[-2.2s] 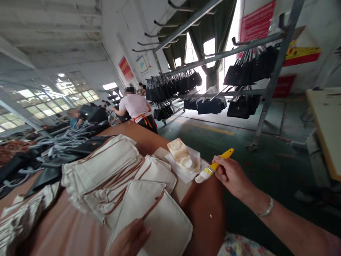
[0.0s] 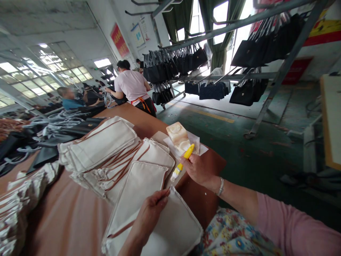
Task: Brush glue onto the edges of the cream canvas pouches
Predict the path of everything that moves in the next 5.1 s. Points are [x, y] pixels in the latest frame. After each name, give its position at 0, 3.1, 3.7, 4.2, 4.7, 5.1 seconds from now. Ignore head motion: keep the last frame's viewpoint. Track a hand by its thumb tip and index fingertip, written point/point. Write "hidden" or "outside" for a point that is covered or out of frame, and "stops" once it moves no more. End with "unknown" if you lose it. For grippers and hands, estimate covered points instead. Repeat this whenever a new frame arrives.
yellow-handled glue brush: [182, 163] [196, 148] [199, 137] [190, 139] [198, 140] [204, 140]
cream canvas pouch with brown zipper: [137, 193] [137, 193] [143, 188] [145, 191] [146, 195] [142, 202]
right hand: [179, 159]/[183, 166] [195, 143]/[195, 146] [197, 134]/[195, 138] [189, 142]/[187, 143] [199, 137]/[198, 140] [202, 137]/[201, 141]

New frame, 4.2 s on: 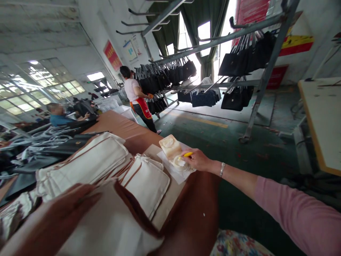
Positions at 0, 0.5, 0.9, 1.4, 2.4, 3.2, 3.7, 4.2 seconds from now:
yellow-handled glue brush: [185, 156] [194, 156] [198, 157] [174, 179] [183, 198] [236, 151] [190, 182] [168, 183]
cream canvas pouch with brown zipper: [136, 225] [137, 231] [133, 241] [152, 255] outside outside outside outside
right hand: [184, 159]/[182, 160] [194, 152]/[193, 155] [196, 154]/[196, 158] [170, 175]/[173, 181] [179, 195]/[183, 201] [237, 141]/[237, 146] [188, 174]/[192, 178] [164, 178]/[169, 185]

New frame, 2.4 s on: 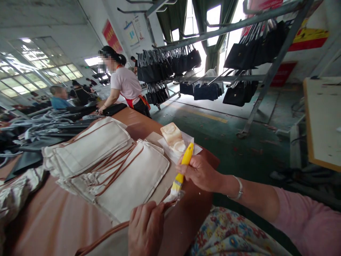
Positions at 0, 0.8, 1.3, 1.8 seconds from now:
yellow-handled glue brush: [183, 169] [234, 130] [189, 160] [168, 161]
cream canvas pouch with brown zipper: [144, 240] [143, 226] [143, 220] [146, 220]
right hand: [179, 167]/[183, 173] [237, 121]/[236, 126] [188, 153]/[191, 157] [165, 156]/[169, 163]

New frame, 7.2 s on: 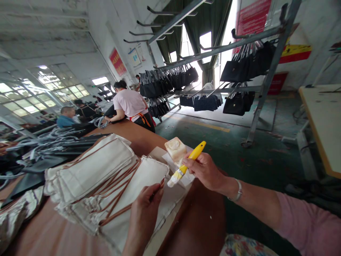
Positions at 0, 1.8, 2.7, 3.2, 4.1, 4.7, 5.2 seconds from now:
yellow-handled glue brush: [186, 165] [223, 172] [192, 193] [183, 209] [190, 212] hidden hidden
cream canvas pouch with brown zipper: [157, 212] hidden outside outside outside outside hidden
right hand: [183, 160]/[184, 165] [222, 161]/[224, 167] [189, 185]/[192, 189] [180, 200]/[184, 204] [180, 214]/[188, 220] unknown

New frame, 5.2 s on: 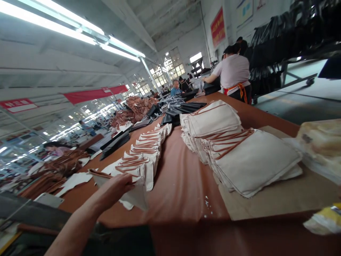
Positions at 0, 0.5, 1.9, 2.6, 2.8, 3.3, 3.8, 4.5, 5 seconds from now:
cream canvas pouch with brown zipper: [127, 191] [132, 175] hidden hidden hidden hidden hidden hidden hidden
cream canvas pouch with brown zipper: [256, 162] [256, 162] hidden [309, 203] [310, 208] [339, 227] [336, 233] [254, 189] [253, 196]
left hand: [131, 186]/[128, 189] [190, 169]/[190, 166] unknown

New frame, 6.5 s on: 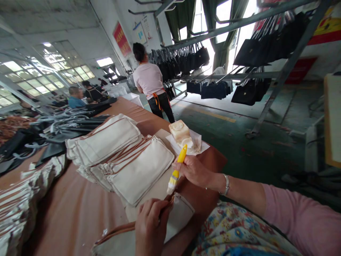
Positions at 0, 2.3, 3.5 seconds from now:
yellow-handled glue brush: [177, 169] [185, 166] [194, 141]
cream canvas pouch with brown zipper: [142, 171] [142, 171] [160, 175]
left hand: [169, 207]/[170, 205] [103, 180]/[104, 175] [155, 161]/[155, 164]
right hand: [175, 165]/[182, 172] [183, 158]/[185, 162] [193, 142]/[191, 143]

